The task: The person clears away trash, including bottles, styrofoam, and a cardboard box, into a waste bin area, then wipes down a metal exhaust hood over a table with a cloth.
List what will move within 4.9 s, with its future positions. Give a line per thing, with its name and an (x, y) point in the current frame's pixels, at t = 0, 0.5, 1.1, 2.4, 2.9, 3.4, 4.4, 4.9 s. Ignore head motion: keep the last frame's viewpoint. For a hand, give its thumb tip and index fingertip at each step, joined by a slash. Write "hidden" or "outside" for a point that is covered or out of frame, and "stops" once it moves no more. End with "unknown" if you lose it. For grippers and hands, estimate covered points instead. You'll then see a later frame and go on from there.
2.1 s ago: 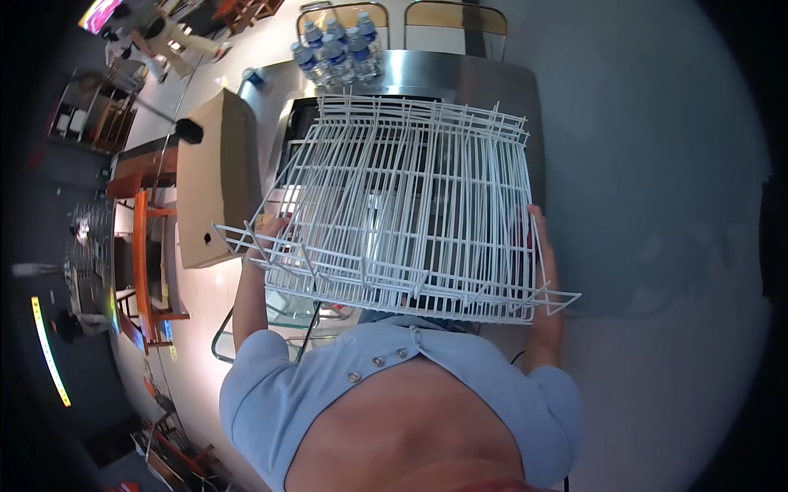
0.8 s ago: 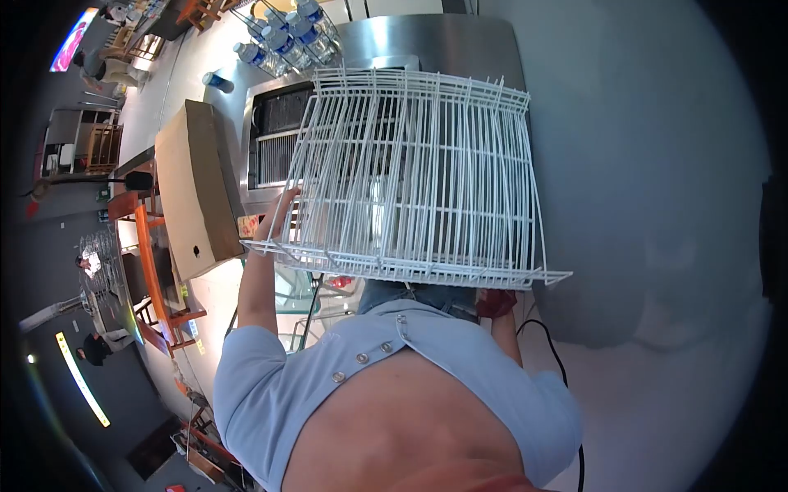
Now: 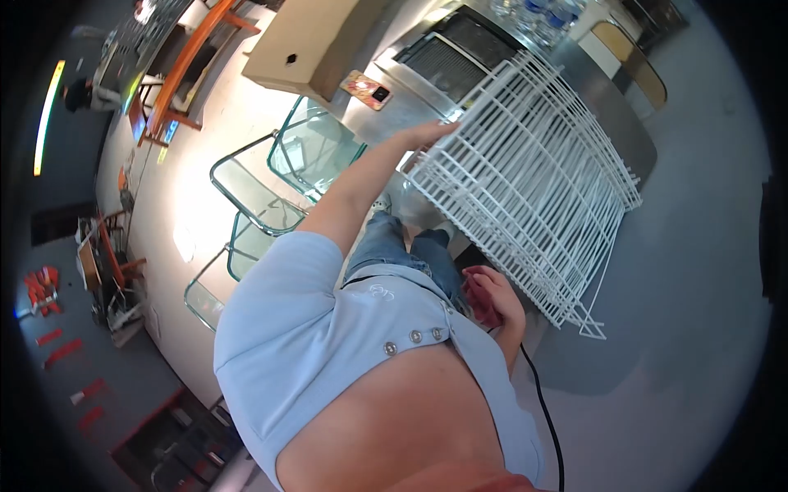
dark red cloth: (481, 298) (345, 155) (319, 115) (291, 145) (303, 222) (270, 302) (215, 370) (167, 349)
left hand: (459, 123)/(459, 133) (327, 120)/(351, 127) (294, 119)/(297, 110) (276, 150)/(279, 117) (284, 231)/(284, 220) (256, 321)/(264, 318) (212, 376)/(203, 366) (160, 348)/(153, 340)
right hand: (478, 276)/(467, 275) (348, 117)/(337, 112) (354, 87)/(348, 88) (312, 112)/(306, 140) (317, 194)/(314, 189) (276, 284)/(267, 270) (210, 365)/(216, 359) (180, 345)/(177, 350)

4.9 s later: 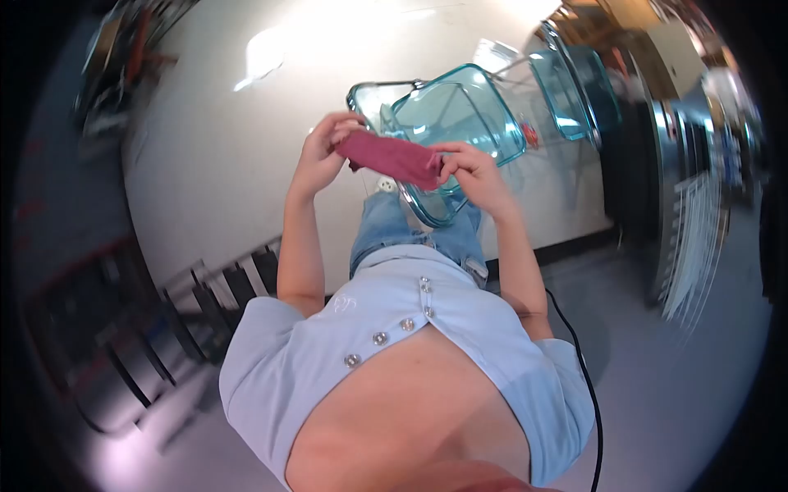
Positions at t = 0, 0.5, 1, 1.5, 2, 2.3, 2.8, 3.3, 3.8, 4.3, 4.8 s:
dark red cloth: (392, 159) (331, 126) (366, 150) (407, 223) (485, 263) (509, 241) (584, 247) (551, 221) (489, 142) (458, 144) (469, 132)
teal transparent folding chair: (441, 123) (444, 131) (445, 132) (474, 195) (524, 241) (544, 235) (589, 233) stops
plastic bottle with red label: (529, 135) (529, 135) (529, 135) (529, 135) (529, 135) (529, 135) (529, 135) (529, 135) (529, 135) (526, 116) (470, 94)
left hand: (349, 147)/(356, 117) (321, 92)/(347, 92) (382, 128)/(368, 121) (427, 211)/(415, 198) (505, 256)/(500, 255) (530, 229)/(523, 227) (600, 241)/(595, 243) (563, 203)/(559, 201) (484, 132)/(483, 130) (459, 135)/(458, 135) (473, 110)/(462, 114)
right hand: (456, 172)/(444, 178) (418, 176)/(431, 172) (439, 211)/(434, 211) (466, 286)/(457, 285) (499, 312)/(494, 312) (533, 305)/(527, 306) (586, 291)/(580, 289) (541, 241)/(536, 243) (521, 145)/(522, 142) (523, 129)/(524, 122) (476, 119)/(470, 100)

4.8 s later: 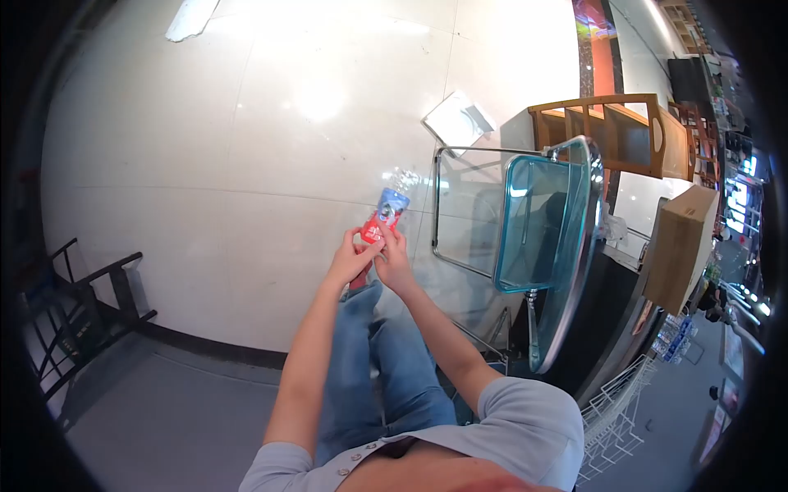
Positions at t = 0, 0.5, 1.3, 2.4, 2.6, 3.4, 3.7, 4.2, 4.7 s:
dark red cloth: (358, 276) (395, 117) (423, 44) hidden hidden (723, 90) (731, 123) hidden hidden
plastic bottle with red label: (389, 209) (423, 55) (450, 35) hidden hidden (734, 94) (740, 130) (735, 172) (735, 188)
molded white styrofoam tray: (458, 122) (458, 122) (468, 108) (707, 83) (716, 96) (725, 132) (735, 163) (728, 192) (724, 216)
left hand: (379, 245)/(363, 232) (405, 79)/(383, 85) (435, 38)/(422, 36) unknown
right hand: (379, 255)/(383, 220) (422, 99)/(441, 83) (478, 98)/(478, 105) (709, 82)/(713, 85) (717, 88)/(719, 90) (722, 120)/(724, 125) (730, 158)/(728, 163) (710, 183)/(708, 183) (708, 199)/(705, 199)

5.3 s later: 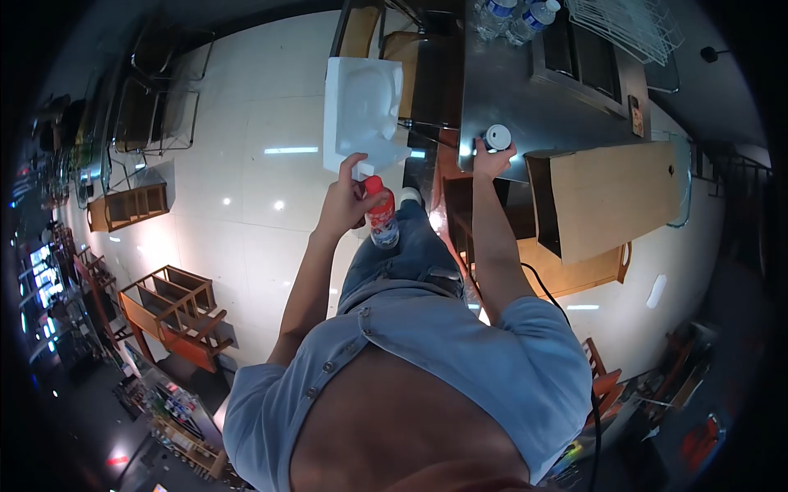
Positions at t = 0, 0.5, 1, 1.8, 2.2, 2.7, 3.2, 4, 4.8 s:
dark red cloth: hidden hidden hidden (353, 172) (379, 205) (451, 296) (522, 389) (617, 374) (661, 361)
plastic bottle with red label: (380, 214) (373, 175) (361, 176) (377, 179) (410, 214) (467, 314) (528, 400) (616, 380) (662, 363)
molded white styrofoam tray: (364, 114) (384, 79) (376, 79) (399, 80) (475, 104) (569, 263) (601, 375) (659, 359) (687, 342)
long brown cardboard box: (603, 197) (603, 197) (603, 197) (610, 190) (611, 220) (573, 324) (569, 407) (591, 392) (660, 354)
left hand: (384, 199)/(362, 161) (382, 159)/(370, 117) (371, 158)/(362, 117) (388, 160)/(384, 114) (420, 199)/(428, 147) (486, 306)/(516, 270) (543, 395)/(569, 378) (625, 375)/(643, 363) (670, 358)/(677, 348)
right hand: (477, 141)/(510, 143) (493, 137)/(514, 140) (480, 131)/(507, 132) (569, 209)/(565, 200) (572, 254)/(581, 248) (546, 395)/(562, 391) (534, 450)/(545, 449) (597, 415)/(598, 412) (666, 365)/(670, 362)

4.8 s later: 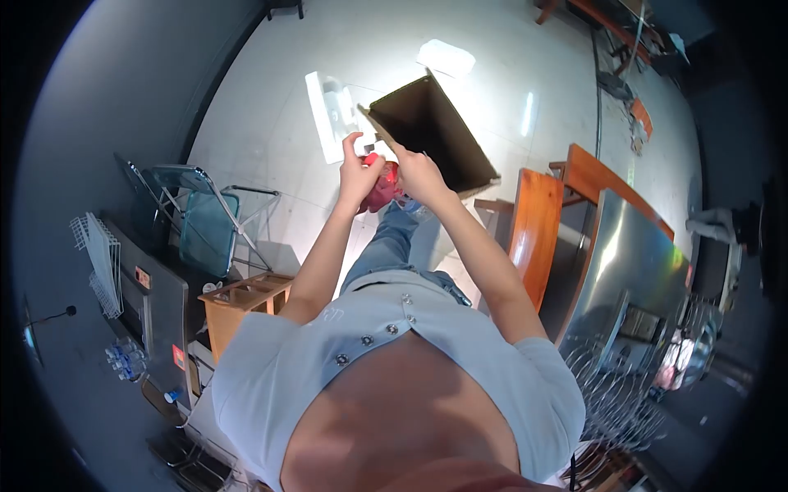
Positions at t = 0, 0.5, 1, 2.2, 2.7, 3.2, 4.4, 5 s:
dark red cloth: (377, 196) (384, 83) (402, 28) (375, 22) (386, 21) (386, 24) outside (593, 23)
plastic bottle with red label: (394, 183) (394, 96) (416, 35) (377, 29) (388, 28) (388, 31) (535, 3) (600, 35)
molded white styrofoam tray: (334, 116) (330, 45) (361, 0) hidden hidden hidden outside outside
long brown cardboard box: (431, 135) (407, 41) outside (375, 27) (378, 19) (378, 19) outside (613, 26)
flat white styrofoam sheet: (446, 58) (446, 58) (446, 58) (446, 58) (443, 61) (438, 58) (596, 35) (641, 60)
left hand: (382, 156)/(361, 136) (387, 45)/(358, 51) (396, 6)/(376, 9) outside/(362, 7) outside/(370, 2) outside/(366, 7) outside (599, 13)/(593, 11)
right hand: (400, 168)/(396, 151) (390, 64)/(386, 55) (409, 10)/(409, 5) (458, 74)/(472, 82) (454, 78)/(465, 86) (454, 70)/(457, 77) (596, 43)/(596, 50) (639, 69)/(638, 75)

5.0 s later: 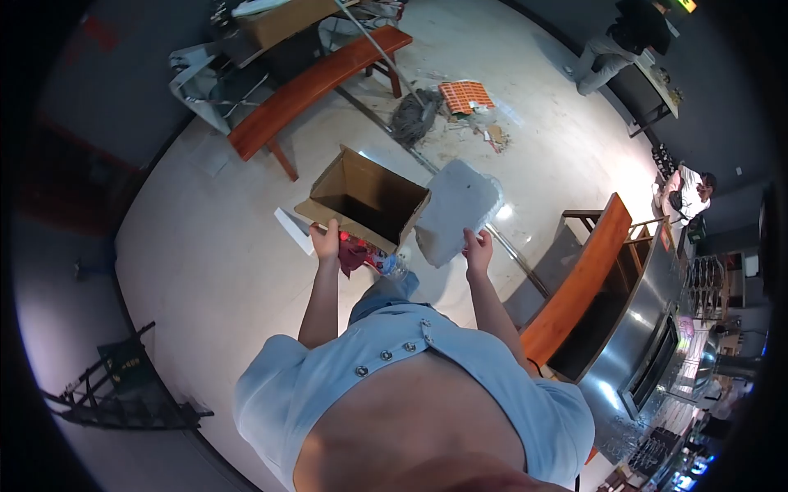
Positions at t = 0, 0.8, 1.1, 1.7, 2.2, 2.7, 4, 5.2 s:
dark red cloth: (352, 256) (486, 106) (524, 79) (543, 38) (516, 6) outside outside outside
plastic bottle with red label: (379, 261) (502, 115) (537, 84) (551, 40) (523, 8) outside outside outside
molded white styrofoam tray: (294, 230) (445, 71) (491, 49) (516, 16) outside outside outside outside
long brown cardboard box: (364, 200) (496, 75) (529, 52) (544, 21) outside outside outside outside
flat white styrofoam sheet: (456, 212) (553, 90) (574, 61) (570, 31) outside outside outside outside
left hand: (334, 221)/(324, 218) (479, 77)/(464, 76) (515, 53)/(503, 52) (536, 20)/(524, 22) outside outside outside outside
right hand: (468, 231)/(473, 232) (565, 121)/(566, 122) (585, 91)/(586, 91) (581, 52)/(581, 54) (545, 2)/(545, 2) outside outside outside

